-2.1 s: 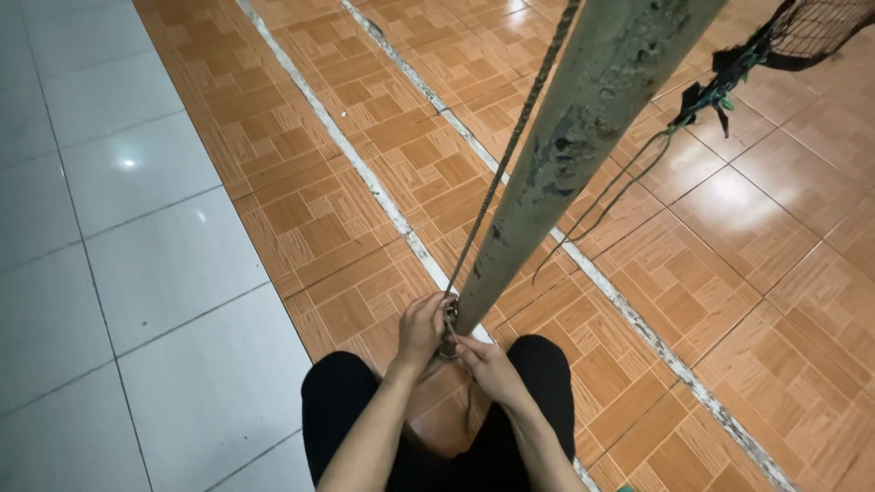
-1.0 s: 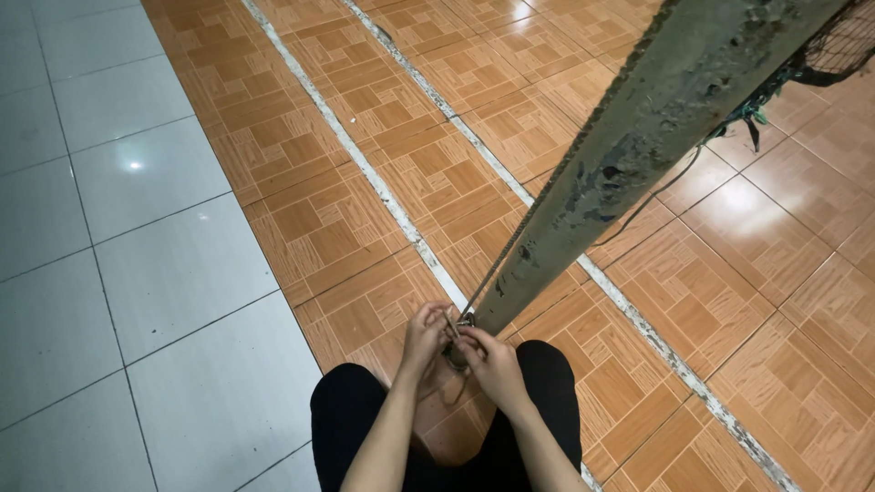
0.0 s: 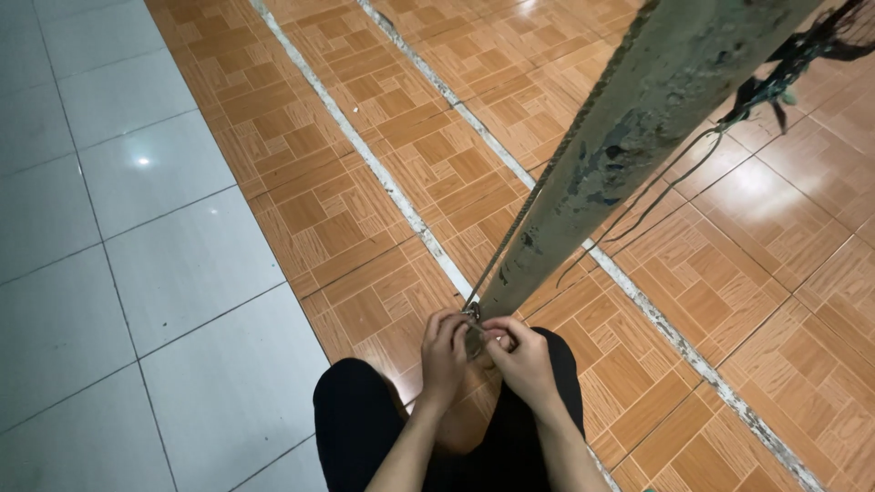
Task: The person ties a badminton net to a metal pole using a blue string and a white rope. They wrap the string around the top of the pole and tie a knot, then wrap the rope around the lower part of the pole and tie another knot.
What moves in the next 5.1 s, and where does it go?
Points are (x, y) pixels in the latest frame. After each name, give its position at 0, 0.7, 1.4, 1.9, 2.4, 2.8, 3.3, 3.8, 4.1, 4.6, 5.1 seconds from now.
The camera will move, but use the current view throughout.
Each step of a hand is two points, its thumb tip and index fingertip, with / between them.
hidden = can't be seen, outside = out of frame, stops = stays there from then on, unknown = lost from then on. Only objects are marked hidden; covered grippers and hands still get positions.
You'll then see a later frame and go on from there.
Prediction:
thick twisted rope: (498, 254) (500, 257) (506, 246) (513, 252) (510, 247) (507, 249) (499, 246) (514, 241) (518, 240) (520, 235) (652, 133)
left hand: (466, 326)/(468, 319) (461, 308)/(463, 304) (460, 310)/(462, 305) (462, 314)/(462, 307) (460, 321)/(462, 314) (465, 323)/(461, 314) (465, 329)/(456, 322) (458, 332)/(465, 322) (458, 329)/(465, 324) (471, 340)/(459, 362) (564, 307)/(570, 300)
right hand: (492, 345)/(482, 326) (486, 347)/(497, 322) (461, 343)/(468, 305) (466, 329)/(468, 314) (464, 324)/(466, 323) (467, 338)/(474, 336) (460, 342)/(468, 335) (459, 344)/(466, 337) (462, 339)/(468, 332) (479, 350)/(476, 335) (579, 292)/(579, 282)

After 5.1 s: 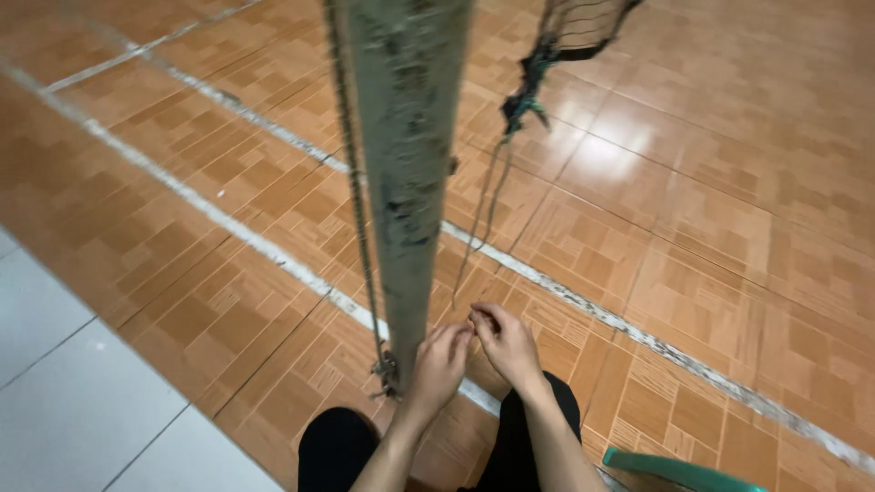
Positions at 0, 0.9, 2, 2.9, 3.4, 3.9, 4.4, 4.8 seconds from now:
thin white string: (485, 212) (525, 196) (452, 230) (453, 271) (453, 267) (422, 291) (405, 297) (424, 312)
left hand: (466, 340)/(470, 330) (512, 202)/(517, 193) (368, 287)/(368, 267) (382, 288)/(390, 294) (389, 296)/(404, 303) (427, 299)/(444, 304) (423, 324)/(441, 319) (421, 337)/(431, 320)
right hand: (476, 319)/(474, 308) (523, 204)/(529, 183) (454, 235)/(450, 234) (464, 284)/(450, 260) (464, 289)/(451, 264) (446, 358)/(434, 329) (411, 316)/(418, 310) (443, 334)/(440, 330)

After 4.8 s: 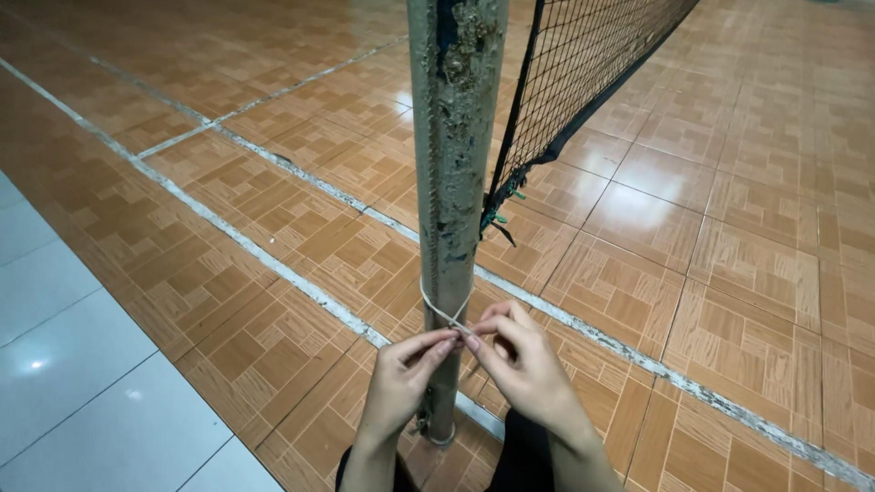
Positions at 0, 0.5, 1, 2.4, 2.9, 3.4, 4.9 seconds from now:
thin white string: (451, 321) (446, 327) (446, 326) (449, 328) (451, 329) (451, 333) (451, 339)
left hand: (448, 348)/(457, 334) (440, 332)/(455, 328) (442, 324)/(451, 331) (448, 340)/(456, 341) (449, 344)/(456, 348) (449, 345)/(456, 346) (449, 350)/(455, 354)
right hand: (468, 343)/(465, 340) (473, 372)/(460, 355) (471, 338)/(469, 327) (475, 349)/(472, 330) (476, 391)/(468, 375) (459, 395)/(454, 368) (463, 365)/(461, 347)

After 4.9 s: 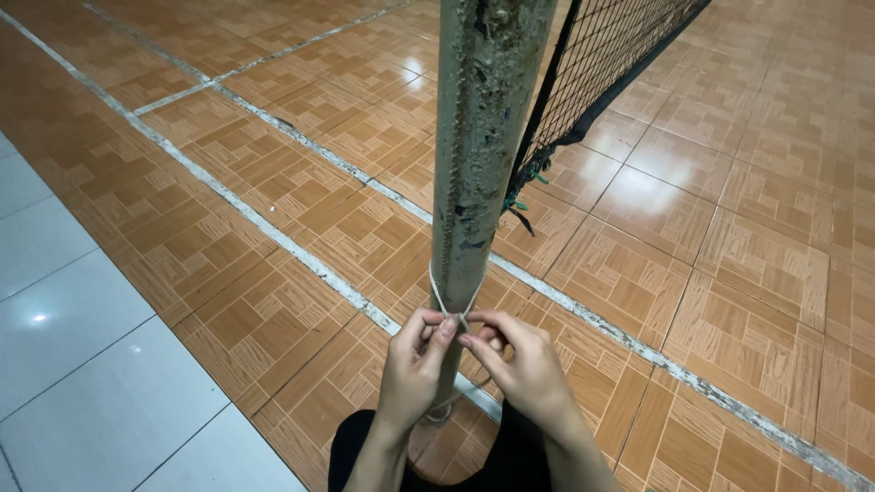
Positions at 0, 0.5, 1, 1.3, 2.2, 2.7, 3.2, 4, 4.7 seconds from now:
thin white string: (455, 314) (455, 319) (451, 296) (446, 295) (453, 308) stops
left hand: (452, 326)/(459, 329) (437, 328)/(440, 320) (425, 306)/(433, 304) (447, 317)/(464, 323) (458, 340)/(472, 323) (439, 332)/(454, 326) (451, 340)/(468, 324) (424, 348)/(439, 332) (395, 346)/(427, 305)
right hand: (467, 341)/(465, 323) (497, 335)/(493, 330) (505, 296)/(501, 287) (470, 338)/(461, 326) (466, 324)/(458, 318) (485, 319)/(476, 310) (478, 341)/(469, 327) (491, 365)/(488, 361) (463, 332)/(461, 321)

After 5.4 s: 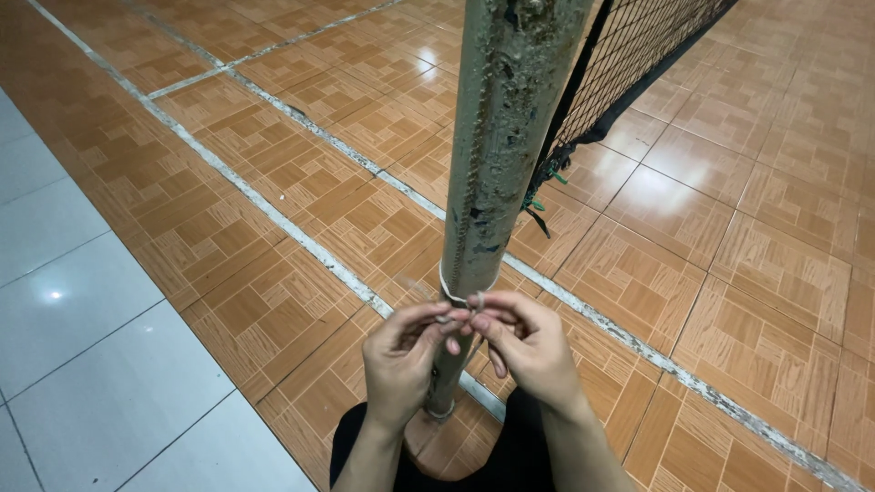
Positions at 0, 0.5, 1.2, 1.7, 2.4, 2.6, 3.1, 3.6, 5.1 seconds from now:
thin white string: (463, 306) (460, 311) (470, 303) (469, 291) (466, 286) (467, 282) (458, 259) (464, 260) (452, 271)
left hand: (450, 324)/(447, 307) (460, 331)/(420, 258) (458, 345)/(456, 332) (465, 343)/(462, 329) (446, 289)/(423, 323) (457, 288)/(437, 281) (462, 294)/(461, 263) (466, 287)/(462, 259) (441, 285)/(438, 264)
right hand: (479, 322)/(471, 300) (478, 335)/(466, 325) (478, 327)/(466, 317) (473, 348)/(471, 340) (485, 319)/(479, 315) (477, 320)/(473, 304) (474, 291)/(465, 269) (483, 286)/(474, 276) (463, 292)/(465, 290)

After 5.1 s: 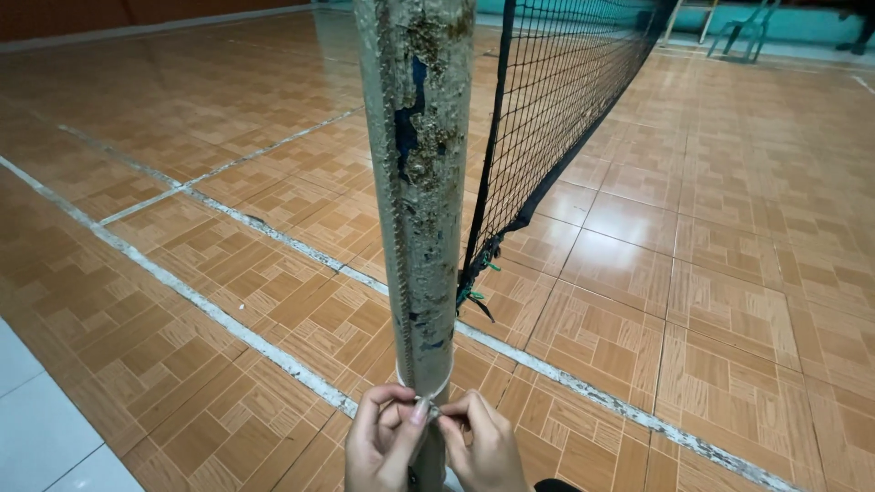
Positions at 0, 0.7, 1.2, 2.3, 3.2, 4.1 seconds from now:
left hand: (416, 419)/(412, 396) (421, 416)/(416, 395) (430, 420)/(412, 381) (425, 424)/(427, 391) (421, 403)/(405, 357) (423, 400)/(406, 355)
right hand: (442, 421)/(443, 420) (446, 424)/(451, 425) (452, 435)/(457, 436) (454, 432)/(455, 432) (447, 430)/(447, 409) (447, 428)/(445, 414)

